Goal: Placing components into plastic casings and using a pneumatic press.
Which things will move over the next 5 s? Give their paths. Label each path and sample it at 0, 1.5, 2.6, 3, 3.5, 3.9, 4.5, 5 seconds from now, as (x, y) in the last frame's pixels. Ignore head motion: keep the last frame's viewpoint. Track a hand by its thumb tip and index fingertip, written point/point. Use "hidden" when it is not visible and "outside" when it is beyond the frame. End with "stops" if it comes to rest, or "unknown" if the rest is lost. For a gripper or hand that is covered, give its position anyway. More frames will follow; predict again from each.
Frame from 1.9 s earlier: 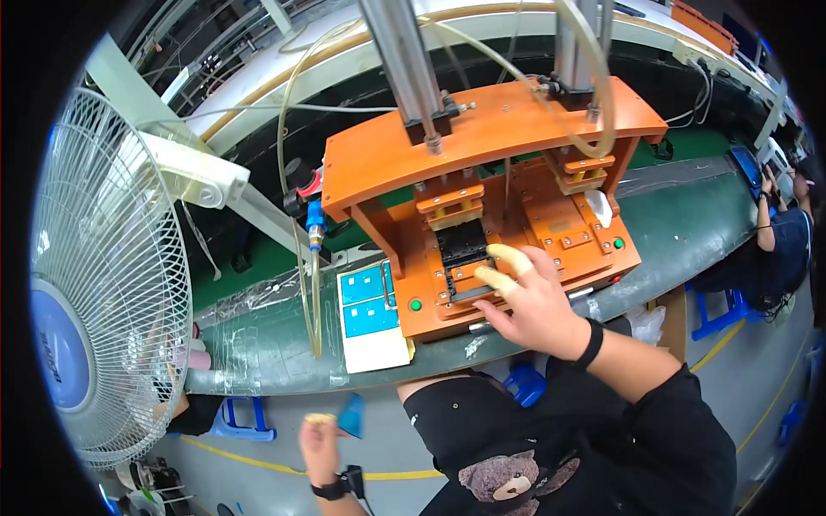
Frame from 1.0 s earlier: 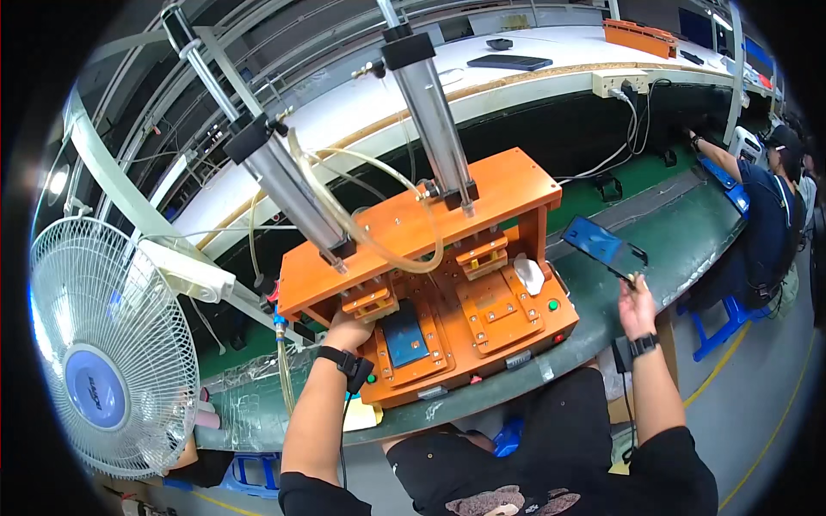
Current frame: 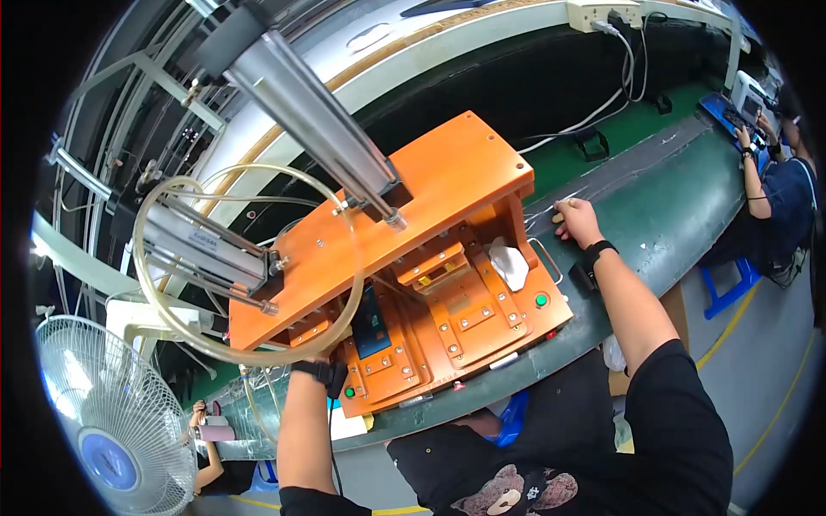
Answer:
black plastic casing: (591, 144) (604, 192) (402, 381) (377, 350) (383, 356) stops
blue film component: (369, 325) (385, 318) (385, 318) hidden hidden hidden hidden hidden
blue film component: (332, 392) (332, 392) (332, 392) (332, 392) (332, 392) (332, 392) (339, 386) (283, 404)
left hand: (351, 308)/(336, 291) (388, 367)/(372, 345) (429, 430)/(415, 399) (383, 377)/(377, 341) (384, 401)/(352, 360) (371, 406)/(356, 385) (373, 387)/(366, 381) (274, 410)/(275, 408)
right hand: (563, 204)/(561, 209) (616, 194)/(613, 204) (460, 403)/(425, 398) (501, 414)/(488, 393) (527, 426)/(516, 404) (490, 438)/(476, 421) (396, 457)/(386, 427) (380, 452)/(356, 421)

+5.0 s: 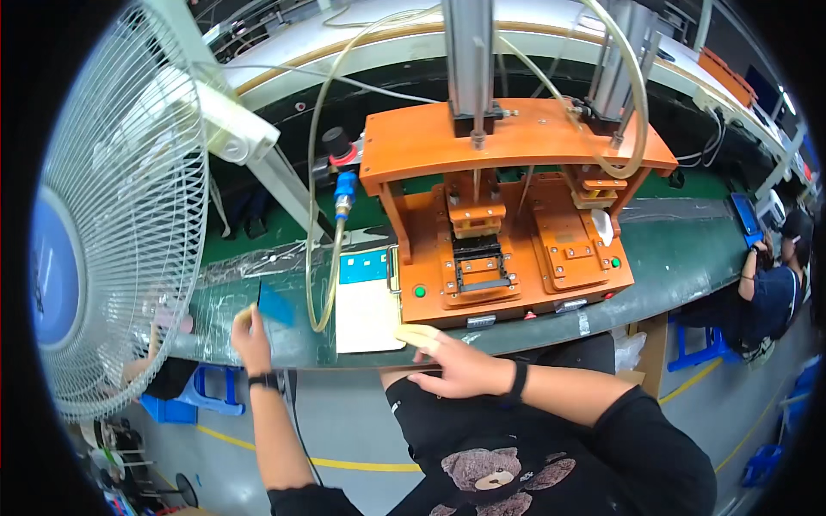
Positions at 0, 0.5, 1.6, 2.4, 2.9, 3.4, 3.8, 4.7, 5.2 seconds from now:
black plastic casing: (479, 262) (481, 244) hidden hidden hidden hidden hidden hidden hidden
black plastic casing: (676, 178) (676, 178) (676, 178) (676, 178) (676, 178) (657, 170) (655, 168) (563, 321) (494, 254)
blue film component: (276, 306) (423, 380) (456, 239) (492, 229) (492, 229) (492, 229) (492, 229) (492, 229) hidden
left hand: (259, 311)/(258, 310) (391, 379)/(390, 364) (413, 227)/(408, 202) (457, 251)/(440, 221) (464, 283)/(444, 254) (449, 302)/(410, 263) (468, 293)/(424, 252) (527, 408)/(543, 363) (468, 298)/(478, 256)
right hand: (420, 379)/(402, 335) (505, 277)/(497, 265) (602, 204)/(599, 209) (609, 206)/(606, 215) (628, 190)/(634, 187) (625, 185)/(639, 182) (636, 181)/(643, 190) (560, 403)/(505, 379) (536, 359)/(502, 349)

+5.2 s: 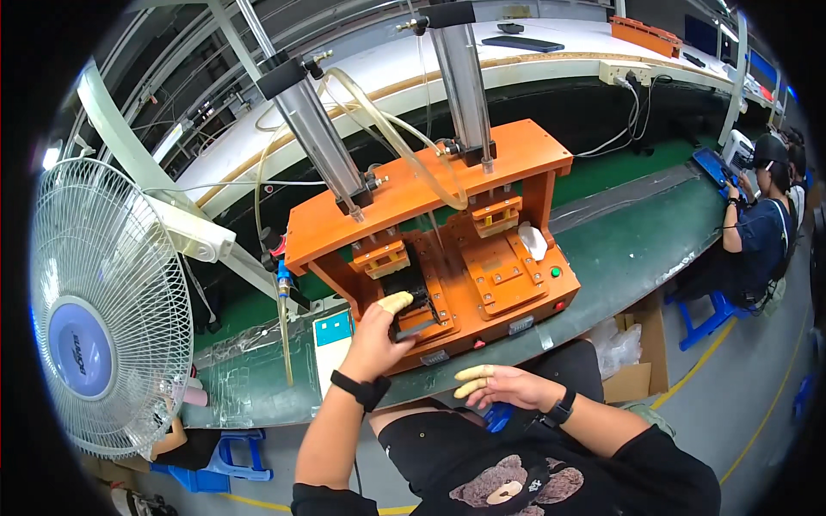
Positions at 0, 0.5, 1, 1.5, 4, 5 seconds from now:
black plastic casing: (409, 299) (408, 295) (414, 301) (414, 301) (414, 301) (603, 228)
blue film component: (332, 329) (332, 329) (332, 329) (332, 329) hidden (404, 296)
left hand: (413, 339)/(410, 302) (415, 339)/(410, 302) (397, 371)/(374, 341) (369, 394)/(359, 383) (486, 420)/(487, 407) (378, 283)/(374, 263)
right hand: (487, 382)/(460, 378) (503, 398)/(485, 388) (495, 410)/(481, 399) (484, 417)/(472, 404) (496, 351)/(495, 318) (635, 254)/(628, 251)

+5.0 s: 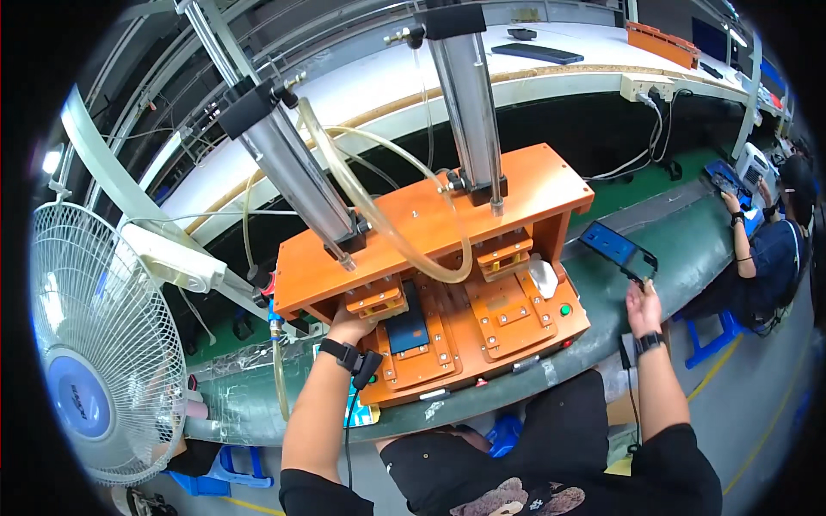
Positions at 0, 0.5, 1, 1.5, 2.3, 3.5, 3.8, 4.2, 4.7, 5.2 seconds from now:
black plastic casing: hidden hidden hidden (607, 182) (607, 182) (624, 251) (627, 327) (418, 357) (403, 334) (395, 338)
left hand: (380, 310)/(376, 289) (377, 305)/(371, 291) (390, 309)/(381, 299) (381, 366)/(374, 341) (408, 374)/(380, 346) (397, 377)/(375, 354) (387, 380)/(365, 355) (433, 456)/(419, 439) (415, 455)/(404, 441) (403, 434)/(386, 417)
right hand: (649, 280)/(641, 277) (569, 237)/(564, 238) (566, 241)/(564, 238) (559, 241)/(556, 238) (570, 220)/(570, 223) (643, 256)/(643, 241) (674, 333)/(672, 323) (454, 432)/(439, 425) (413, 383)/(402, 338) (410, 394)/(394, 346)

